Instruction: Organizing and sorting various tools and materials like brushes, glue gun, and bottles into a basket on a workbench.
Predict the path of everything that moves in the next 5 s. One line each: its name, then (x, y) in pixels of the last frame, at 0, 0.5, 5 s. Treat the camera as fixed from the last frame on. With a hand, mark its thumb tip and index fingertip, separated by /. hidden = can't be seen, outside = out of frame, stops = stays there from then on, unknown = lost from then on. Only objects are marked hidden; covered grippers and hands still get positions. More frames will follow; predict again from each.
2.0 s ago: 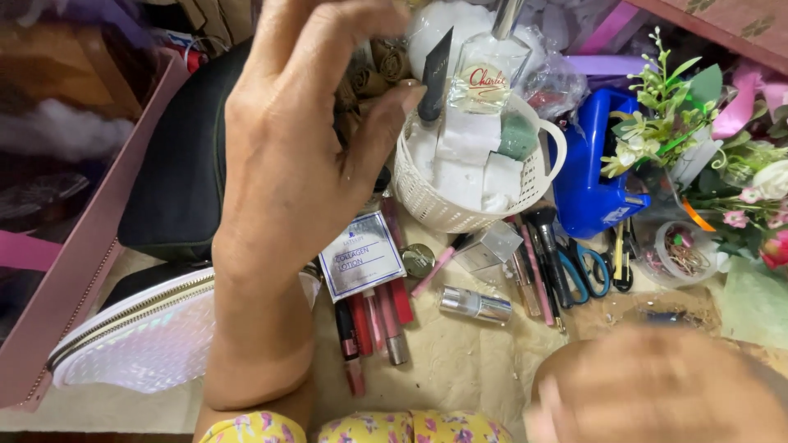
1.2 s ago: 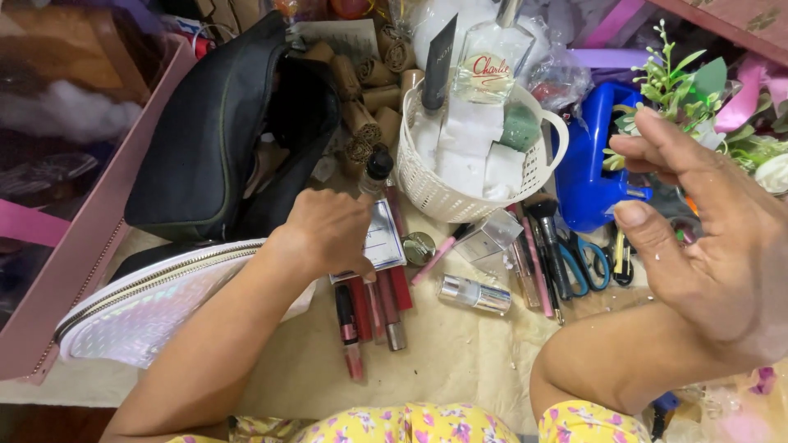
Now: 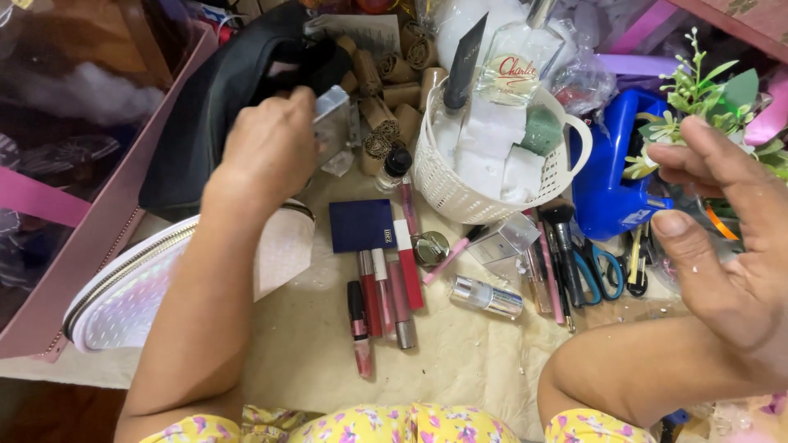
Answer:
silver collagen lotion box: (331, 126) (343, 139) (325, 153)
left hand: (299, 139)/(295, 126) (324, 142)/(315, 140) (335, 167)/(324, 120)

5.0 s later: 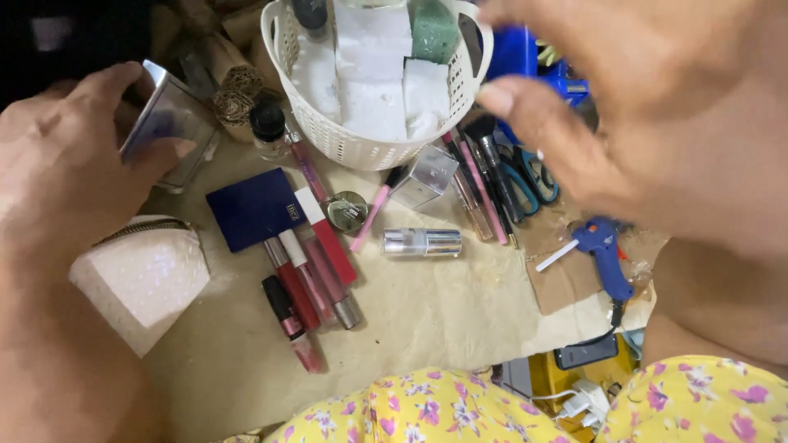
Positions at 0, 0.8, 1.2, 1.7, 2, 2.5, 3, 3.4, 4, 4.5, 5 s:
silver collagen lotion box: (170, 126) (192, 99) (187, 99) (192, 116) (168, 124) stops
small silver bottle: (422, 242) (418, 234) (496, 205) (473, 191) (471, 178) stops
iridescent white zip pouch: (135, 281) (135, 281) (135, 281) (135, 281) (135, 281) (89, 321) (99, 356) (122, 331) (140, 328) (171, 317) (139, 340)
left hand: (184, 143)/(141, 81) (175, 138)/(142, 75) (180, 146)/(137, 68) (194, 185)/(153, 79) (132, 219)/(76, 121) (47, 342)/outside (58, 393)/(48, 341) (59, 306)/(87, 312) outside (196, 302)/(163, 259) (127, 327)/(139, 257)

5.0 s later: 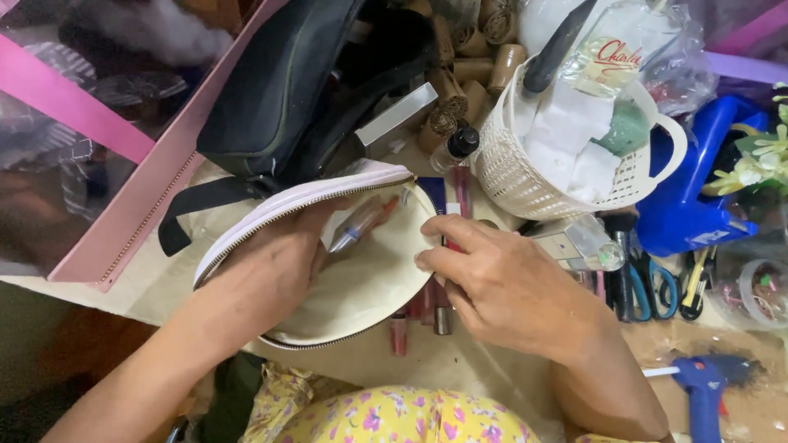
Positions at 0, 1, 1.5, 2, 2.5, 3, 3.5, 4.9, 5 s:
iridescent white zip pouch: (323, 256) (271, 258) (265, 243) (256, 234) (322, 196) stops
large black powder brush: (621, 265) (621, 265) (621, 265) (621, 265) (621, 265) (650, 243) (721, 234) (725, 70) (719, 70)
left hand: (312, 244)/(347, 199) (275, 284)/(309, 226) (226, 298)/(271, 244) (240, 274)/(244, 206) (432, 244)/(449, 196) (672, 201)/(686, 132) (671, 81)/(688, 22) (562, 182)/(573, 151) (562, 184)/(572, 153)
right hand: (457, 275)/(429, 265) (370, 270)/(353, 219) (608, 248)/(611, 191) (727, 271)/(739, 212) (678, 271)/(671, 254) (623, 262)/(640, 220) (690, 266)/(708, 213) (666, 110)/(670, 98) (659, 109)/(667, 96)

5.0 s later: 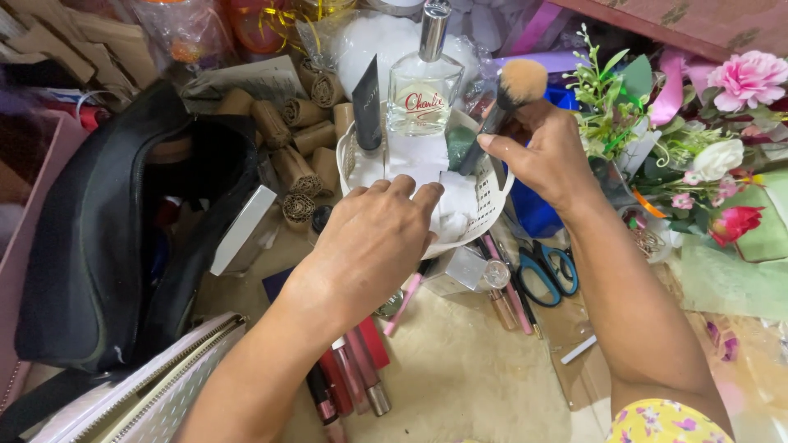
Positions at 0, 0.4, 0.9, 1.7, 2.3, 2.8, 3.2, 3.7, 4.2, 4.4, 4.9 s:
large black powder brush: (495, 117) (498, 115) (503, 108) (501, 109) (542, 89) (574, 85) (587, 71) (472, 124) (462, 104) stops
green makeup sponge: (459, 144) (459, 144) (459, 144) (459, 144) (459, 144) (470, 177) (481, 213) (500, 277) hidden hidden hidden
left hand: (428, 235)/(423, 205) (436, 238)/(422, 208) (426, 247)/(423, 200) (426, 246)/(421, 201) (459, 208)/(439, 181) (470, 154)/(475, 155) (485, 137)/(484, 140) (444, 266)/(470, 264) (485, 348)/(488, 341) (476, 356)/(474, 353) (457, 337)/(442, 335)
right hand: (481, 138)/(484, 124) (486, 135)/(498, 115) (475, 130)/(485, 111) (475, 131)/(482, 110) (518, 108)/(523, 91) (550, 97)/(562, 84) (559, 84)/(576, 69) (464, 130)/(473, 103) (452, 120)/(463, 109) (460, 127)/(464, 106) (541, 238)/(533, 245)

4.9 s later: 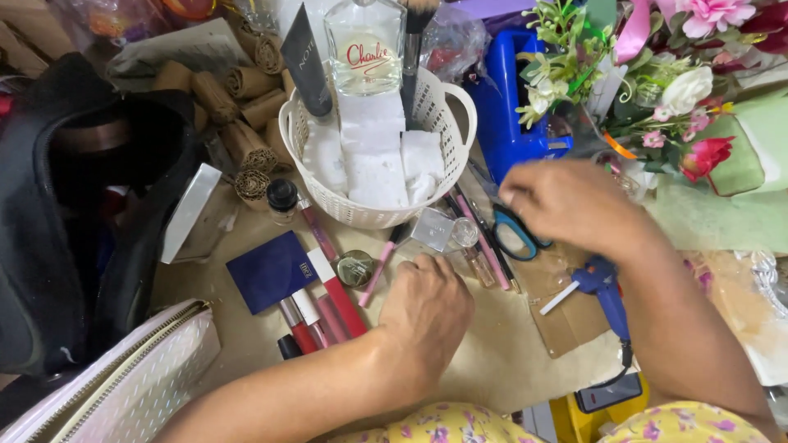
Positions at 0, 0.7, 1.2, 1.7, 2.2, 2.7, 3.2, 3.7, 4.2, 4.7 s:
black makeup pencil: (497, 252) (497, 252) (560, 119) (430, 77) (418, 79) (419, 89) stops
long pink makeup pencil: (485, 244) (485, 244) (485, 244) (485, 244) (485, 244) (485, 244) (485, 244) (495, 262) (537, 176) (494, 127)
left hand: (433, 303)/(419, 302) (442, 296)/(436, 295) (426, 293)/(428, 295) (425, 296)/(429, 304) (424, 293)/(431, 294) (413, 281)/(421, 268) (399, 272)/(416, 262) (395, 277)/(414, 266) (414, 247)/(421, 250) (429, 200)/(428, 198)
right hand: (510, 193)/(504, 201) (510, 240)/(492, 234) (568, 98)/(585, 73) (439, 58)/(458, 39) (433, 63)/(433, 60) (499, 129)/(500, 134) (493, 241)/(482, 224) (476, 220)/(482, 230) (549, 153)/(549, 156) (522, 96)/(517, 89)

